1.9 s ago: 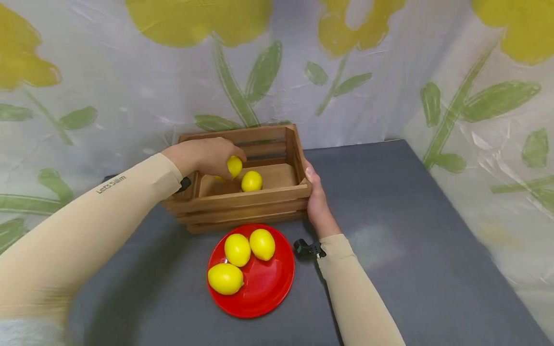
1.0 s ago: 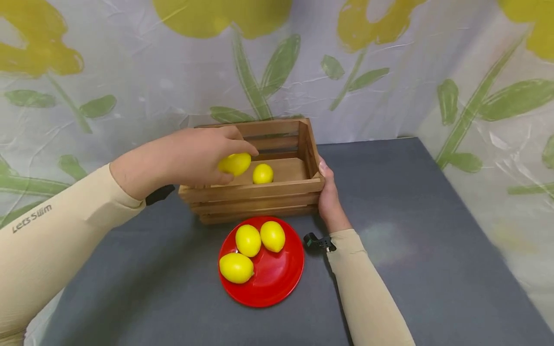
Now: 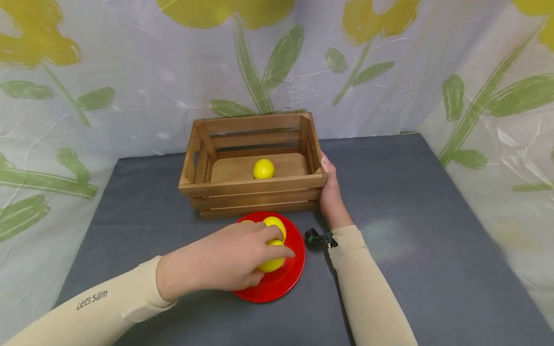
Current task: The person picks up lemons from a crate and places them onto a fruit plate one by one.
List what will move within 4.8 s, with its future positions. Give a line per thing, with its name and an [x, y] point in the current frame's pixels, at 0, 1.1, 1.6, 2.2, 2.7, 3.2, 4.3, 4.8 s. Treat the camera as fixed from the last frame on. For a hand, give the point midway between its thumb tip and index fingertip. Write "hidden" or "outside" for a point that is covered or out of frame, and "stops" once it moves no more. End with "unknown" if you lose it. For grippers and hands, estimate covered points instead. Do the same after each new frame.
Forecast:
yellow lemon: [269, 257] [267, 279] [265, 280] stops
left hand: [272, 264] [271, 288] [269, 289] [265, 288] [265, 288] [268, 283] [263, 178] [262, 157]

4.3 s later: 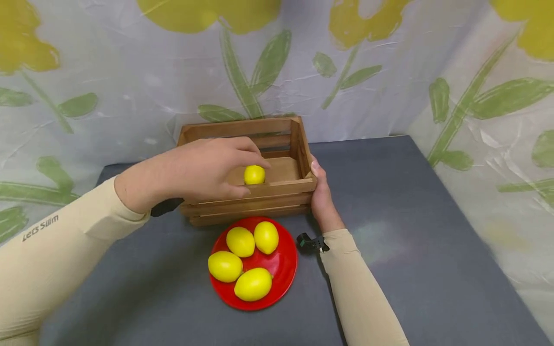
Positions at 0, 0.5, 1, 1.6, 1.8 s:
left hand: [253, 184] [252, 162] [252, 168] [255, 176] [256, 180]

